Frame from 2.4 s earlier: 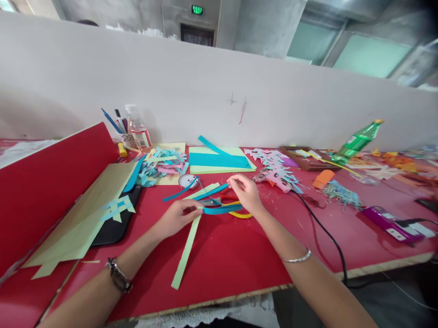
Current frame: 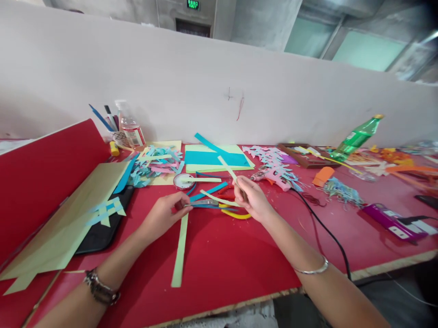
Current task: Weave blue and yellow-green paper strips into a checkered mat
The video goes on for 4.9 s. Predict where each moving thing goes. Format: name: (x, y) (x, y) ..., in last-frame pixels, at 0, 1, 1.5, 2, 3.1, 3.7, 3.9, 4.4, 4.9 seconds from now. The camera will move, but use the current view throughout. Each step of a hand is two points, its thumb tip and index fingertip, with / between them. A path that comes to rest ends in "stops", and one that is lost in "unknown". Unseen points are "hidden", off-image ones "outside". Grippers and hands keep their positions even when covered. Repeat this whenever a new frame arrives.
woven blue and yellow-green paper strips: (188, 210) (180, 197) (184, 198) (186, 201) (197, 221) (196, 226) (196, 217) (195, 210) (197, 209)
folded yellow-green paper strip: (229, 170) (210, 204) (219, 197) (237, 188) (210, 201) (224, 189) (216, 202) (212, 210) (219, 233)
left hand: (191, 207)/(189, 207) (183, 194)/(176, 199) (185, 196)/(187, 191) (189, 199)/(190, 199) (194, 223)/(204, 221) (192, 229)/(205, 232) (190, 221)/(202, 219) (194, 211)/(197, 205) (201, 210)/(200, 200)
right hand: (237, 179)/(234, 186) (219, 217)/(207, 188) (222, 195)/(218, 198) (237, 180)/(233, 186) (221, 211)/(222, 221) (238, 197)/(229, 207) (224, 205)/(223, 212) (213, 213)/(210, 205) (209, 212)/(210, 225)

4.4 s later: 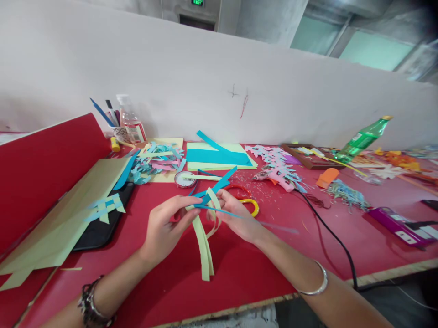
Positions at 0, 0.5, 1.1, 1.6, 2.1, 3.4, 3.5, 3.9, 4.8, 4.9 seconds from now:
woven blue and yellow-green paper strips: (196, 209) (199, 208) (199, 206) (199, 205) (200, 207) (204, 212) (205, 212) (206, 213) (209, 216) (208, 217)
folded yellow-green paper strip: (216, 210) (222, 233) (225, 225) (218, 217) (218, 218) (218, 225) (218, 225) (222, 228) (225, 233) (224, 233)
left hand: (195, 209)/(199, 203) (202, 209)/(202, 198) (200, 208)/(201, 198) (201, 207)/(201, 197) (203, 210)/(204, 195) (208, 214)/(207, 213) (209, 215)/(208, 214) (209, 214)/(208, 215) (214, 222)/(207, 229) (210, 218)/(205, 231)
right hand: (216, 212)/(212, 204) (211, 211)/(211, 224) (214, 206)/(212, 217) (211, 211)/(215, 220) (214, 209)/(216, 222) (211, 214)/(215, 227) (210, 214)/(217, 227) (210, 216)/(216, 229) (212, 212)/(223, 226) (211, 213)/(223, 226)

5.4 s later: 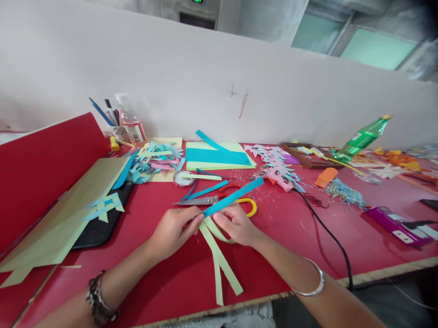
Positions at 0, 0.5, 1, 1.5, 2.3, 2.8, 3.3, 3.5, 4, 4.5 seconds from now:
woven blue and yellow-green paper strips: (206, 217) (203, 219) (198, 209) (199, 213) (194, 208) (192, 209) stops
folded yellow-green paper strip: (218, 232) (219, 234) (216, 226) (216, 233) (214, 229) (213, 229) (209, 226) stops
folded yellow-green paper strip: (205, 177) (205, 177) (203, 172) (239, 171) (243, 169) (247, 169) (244, 171) stops
left hand: (202, 217)/(195, 231) (198, 218)/(192, 230) (194, 206)/(188, 223) (194, 211)/(189, 220) (188, 205)/(181, 213) (187, 205)/(179, 213) (185, 203)/(177, 212) (185, 203)/(177, 212) (185, 202)/(176, 210) (188, 204)/(181, 209)
right hand: (213, 213)/(220, 224) (217, 182)/(213, 175) (215, 176)/(214, 177) (250, 159)/(247, 156) (247, 165)/(242, 164) (250, 164)/(247, 164) (251, 169)/(249, 170) (251, 169)/(249, 170) (252, 170)/(250, 171) (252, 167)/(251, 164)

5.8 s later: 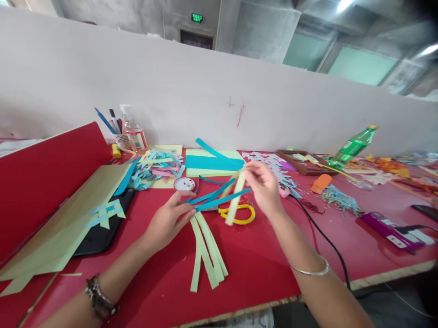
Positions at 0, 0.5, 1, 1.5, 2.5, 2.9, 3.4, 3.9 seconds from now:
woven blue and yellow-green paper strips: (196, 211) (192, 201) (193, 205) (195, 208) (199, 212) (202, 214) (200, 218) (200, 221)
folded yellow-green paper strip: (214, 246) (212, 222) (213, 228) (216, 226) (218, 239) (220, 242) (225, 251) (222, 250)
folded yellow-green paper strip: (237, 193) (244, 206) (257, 232) (233, 208) (248, 211) (256, 233) (238, 237) (225, 219)
left hand: (194, 211)/(195, 216) (187, 199)/(188, 209) (190, 204)/(191, 210) (193, 204)/(187, 222) (198, 209)/(193, 223) (200, 212)/(196, 225) (198, 213)/(191, 228) (198, 216)/(190, 231)

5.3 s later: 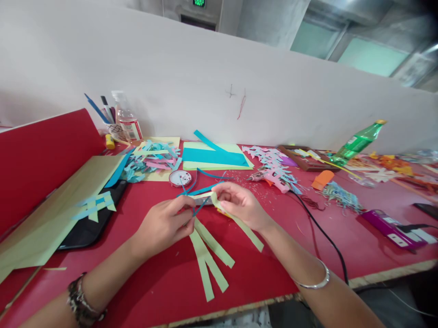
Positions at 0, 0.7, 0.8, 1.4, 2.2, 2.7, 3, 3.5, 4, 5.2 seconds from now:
woven blue and yellow-green paper strips: (195, 217) (195, 208) (195, 207) (192, 203) (190, 202) (192, 205) (193, 207) (193, 207) (195, 208) (193, 212)
folded yellow-green paper strip: (215, 244) (215, 230) (214, 229) (210, 223) (210, 228) (213, 230) (215, 233) (215, 235) (215, 236) (220, 234)
folded yellow-green paper strip: (231, 216) (217, 216) (217, 216) (215, 213) (214, 214) (216, 219) (218, 224) (219, 226) stops
left hand: (190, 216)/(187, 225) (189, 208)/(191, 212) (188, 206)/(190, 210) (187, 202)/(186, 213) (188, 202)/(182, 219) (190, 203)/(182, 220) (192, 204)/(183, 221) (192, 205)/(184, 222) (194, 207)/(185, 222) (194, 206)/(188, 217)
right hand: (220, 205)/(212, 191) (208, 212)/(214, 195) (206, 212)/(211, 190) (210, 202)/(211, 211) (209, 205)/(206, 212) (205, 207)/(206, 215) (205, 206)/(206, 211) (206, 208)/(208, 213) (204, 210)/(203, 212) (202, 212)/(203, 222)

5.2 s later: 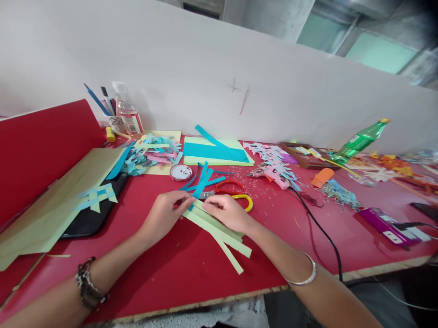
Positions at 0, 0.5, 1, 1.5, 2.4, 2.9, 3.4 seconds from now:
woven blue and yellow-green paper strips: (193, 205) (185, 194) (178, 237) (172, 246) stops
folded yellow-green paper strip: (219, 227) (214, 217) (208, 249) (204, 235) stops
folded yellow-green paper strip: (220, 220) (214, 204) (208, 241) (205, 227) stops
left hand: (194, 199)/(188, 210) (187, 191)/(180, 202) (176, 229)/(165, 245) (178, 250)/(178, 244) (170, 255)/(176, 253) (171, 256)/(176, 253) (178, 256)/(180, 235)
right hand: (202, 205)/(203, 215) (229, 196)/(232, 205) (185, 260)/(180, 249) (197, 259)/(187, 258) (227, 238)/(222, 240) (224, 243)/(223, 232) (228, 241)/(222, 234)

